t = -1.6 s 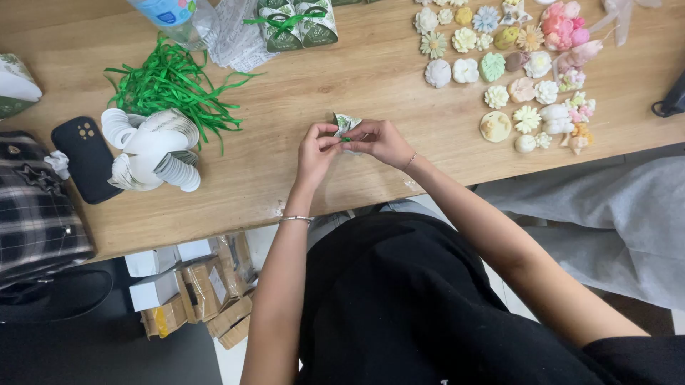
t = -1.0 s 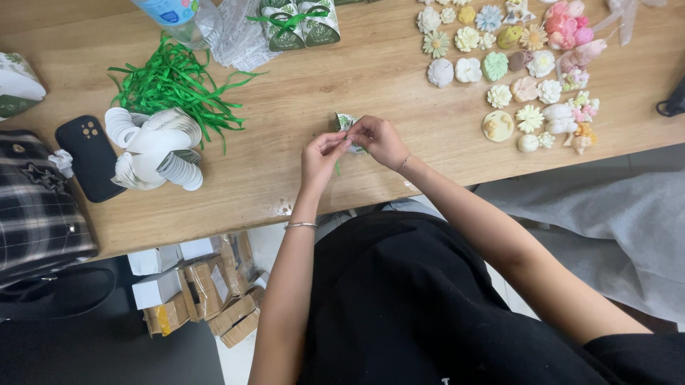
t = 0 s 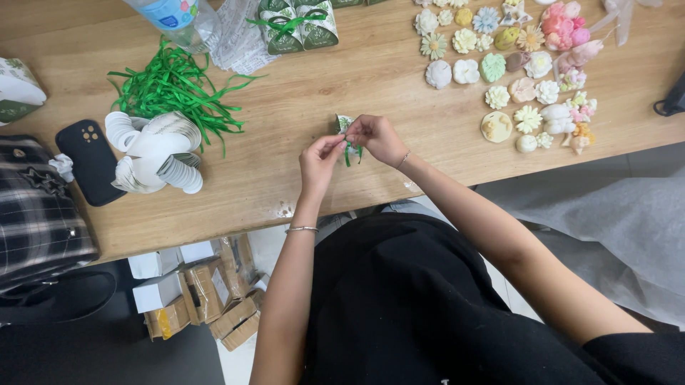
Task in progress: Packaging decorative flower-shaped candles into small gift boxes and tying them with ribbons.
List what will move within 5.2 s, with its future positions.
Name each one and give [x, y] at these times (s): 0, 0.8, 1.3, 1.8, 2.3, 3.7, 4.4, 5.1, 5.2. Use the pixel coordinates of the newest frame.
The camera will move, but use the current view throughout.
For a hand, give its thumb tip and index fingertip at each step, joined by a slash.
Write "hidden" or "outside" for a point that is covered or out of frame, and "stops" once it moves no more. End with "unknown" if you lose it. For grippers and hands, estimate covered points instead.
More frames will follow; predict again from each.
green and white gift box with green ribbon: [348, 133] [347, 134] [350, 134] [349, 135] [350, 137] [352, 137] [351, 138] [364, 88] [370, 51]
left hand: [345, 143]/[343, 136] [348, 147]/[348, 147] [350, 151]/[346, 148] [348, 148]/[345, 145] [347, 148]/[346, 148] [352, 155]/[348, 155] [343, 161]/[340, 160] [299, 213]/[298, 209] [297, 213]/[295, 211]
right hand: [351, 140]/[350, 135] [356, 145]/[348, 138] [355, 147]/[353, 143] [358, 144]/[356, 143] [362, 132]/[362, 124] [363, 145]/[365, 143] [362, 135]/[365, 128] [373, 77]/[374, 75] [380, 44]/[380, 42]

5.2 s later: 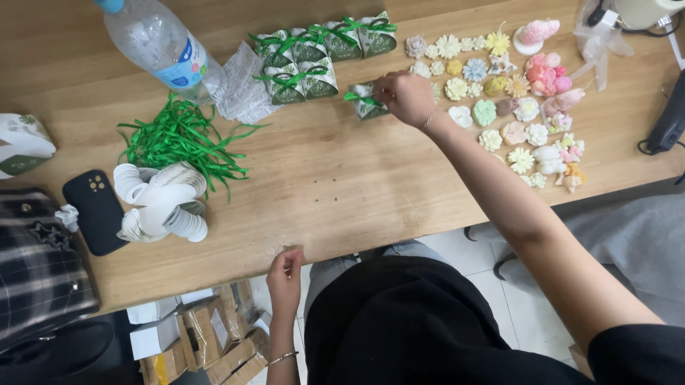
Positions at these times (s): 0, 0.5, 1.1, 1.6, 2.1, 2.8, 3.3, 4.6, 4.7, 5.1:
green and white gift box with green ribbon: [368, 102] [360, 78] [356, 69] stops
unfolded white petal-shaped paper box: [163, 199] [163, 199] [163, 199] [157, 211] [202, 198] [368, 190] stops
left hand: [299, 255]/[297, 253] [290, 255]/[291, 249] [191, 222]/[172, 219] [171, 227]/[168, 231] [231, 234]/[231, 228] [248, 178]/[243, 166] [228, 172]/[224, 166] [338, 214]/[333, 205] [345, 214]/[340, 206] [356, 211]/[353, 203]
right hand: [377, 96]/[377, 94] [365, 63]/[363, 62] [359, 78]/[358, 44] [361, 198]/[356, 182] [353, 203]/[338, 195] [394, 202]/[405, 177] [415, 205]/[419, 188] [488, 175]/[515, 156] [488, 175]/[519, 154] [491, 174]/[523, 154]

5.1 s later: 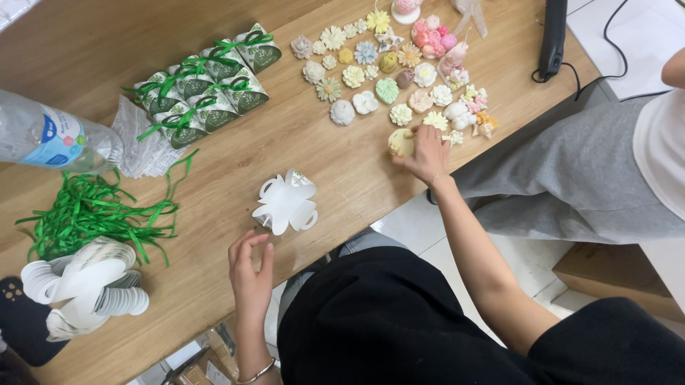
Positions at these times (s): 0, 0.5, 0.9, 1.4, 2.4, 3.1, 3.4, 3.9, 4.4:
round pale yellow decorated wax disc: [401, 142] [294, 162] [271, 178] [259, 190] [270, 185] [262, 194] [276, 174] [274, 214] [295, 195]
left hand: [270, 245]/[265, 238] [280, 181]/[288, 163] [252, 182]/[266, 171] [231, 174]/[255, 176] [261, 199]/[267, 190] [243, 195]/[257, 195] [253, 198]/[227, 193] [270, 240]/[253, 230] [171, 207]/[146, 200]
right hand: [394, 158]/[414, 131] [289, 185]/[307, 135] [308, 159]/[278, 156] [297, 178]/[275, 177] [299, 157]/[282, 165] [297, 168]/[277, 176] [305, 156]/[290, 160] [288, 199]/[287, 198] [318, 181]/[306, 183]

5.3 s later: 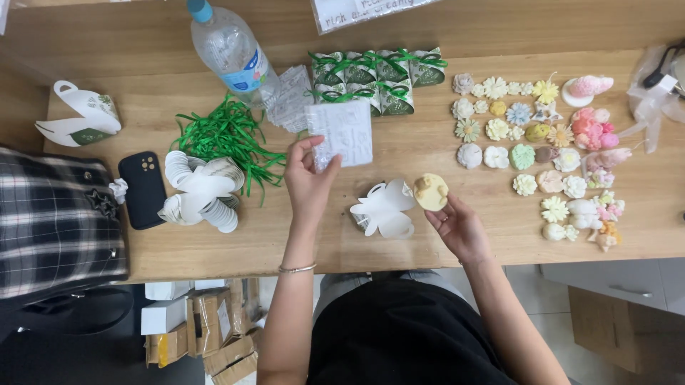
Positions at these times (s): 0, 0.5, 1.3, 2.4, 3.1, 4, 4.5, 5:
round pale yellow decorated wax disc: [430, 192] [402, 177] [384, 184] [393, 188] [406, 185] [407, 188] [400, 197] [409, 194]
clear plastic bag with printed card: [340, 133] [354, 178] [358, 177] [369, 182] [360, 180] [370, 187] [379, 170] [374, 175]
left hand: [339, 155]/[320, 140] [342, 176]/[334, 155] [341, 180]/[339, 176] [353, 184]/[354, 170] [328, 160]/[331, 155] [360, 182]/[359, 178] [376, 193]/[369, 176] [387, 204]/[394, 180]
right hand: [452, 193]/[438, 189] [433, 172]/[422, 175] [414, 182]/[401, 184] [425, 186]/[412, 187] [436, 185]/[424, 186] [430, 186]/[414, 184] [421, 189]/[410, 190] [425, 186]/[423, 185]

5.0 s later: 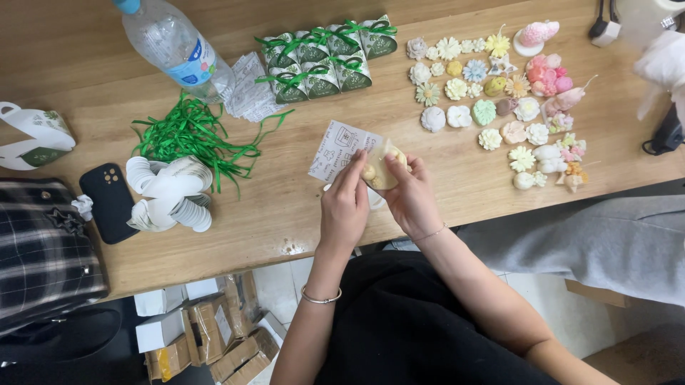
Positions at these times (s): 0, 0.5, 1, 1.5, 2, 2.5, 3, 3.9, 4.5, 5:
round pale yellow decorated wax disc: [382, 167] [386, 161] [384, 156] [361, 158] [356, 153] [365, 153] [356, 152] [359, 157] [361, 163] [352, 157]
clear plastic bag with printed card: [344, 152] [338, 150] [352, 143] [341, 152] [341, 145] [357, 146] [358, 153] [367, 163] [368, 169] [363, 163]
left hand: [360, 178]/[364, 153] [364, 185]/[366, 148] [390, 192]/[379, 156] [331, 157]/[326, 147] [333, 156]/[335, 142] [371, 172]/[360, 145] [381, 185]/[357, 146] [351, 172]/[358, 161] [352, 173]/[356, 166] [343, 174]/[350, 167]
right hand: [396, 155]/[394, 156] [389, 159]/[392, 153] [389, 158]/[396, 144] [375, 162]/[366, 155] [381, 163]/[374, 162] [394, 157]/[387, 152] [390, 163]/[393, 154] [390, 158]/[380, 159] [379, 159]/[372, 158] [387, 161]/[381, 159]

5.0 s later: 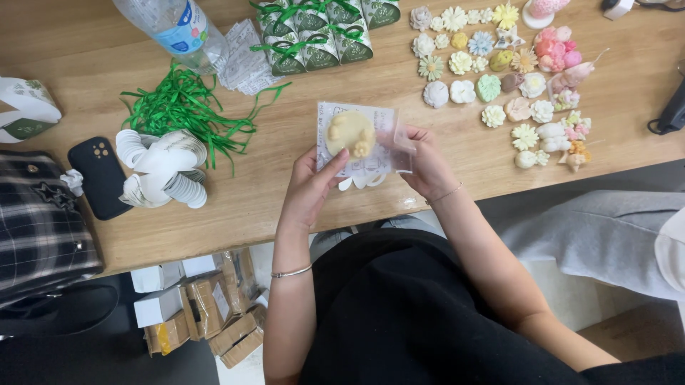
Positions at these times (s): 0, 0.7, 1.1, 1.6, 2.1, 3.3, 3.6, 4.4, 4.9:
round pale yellow decorated wax disc: [350, 134] [340, 142] [351, 150] [374, 145] [463, 104] [606, 92] [607, 108] [659, 103] [659, 103]
clear plastic bag with printed card: [361, 139] [352, 136] [362, 151] [353, 154] [301, 170] [261, 173] [269, 171] [332, 136] [384, 129]
left hand: [340, 151]/[347, 144] [340, 148]/[338, 129] [353, 155]/[350, 135] [345, 160]/[342, 146] [291, 176]/[288, 163] [254, 180]/[253, 162] [261, 176]/[259, 160] [321, 139]/[321, 124] [371, 132]/[367, 118]
right hand: [386, 137]/[380, 135] [399, 125]/[392, 117] [388, 140]/[381, 137] [398, 140]/[389, 141] [487, 109]/[481, 103] [625, 96]/[616, 92] [624, 110]/[617, 111] [604, 151]/[608, 145] [420, 145]/[416, 124]

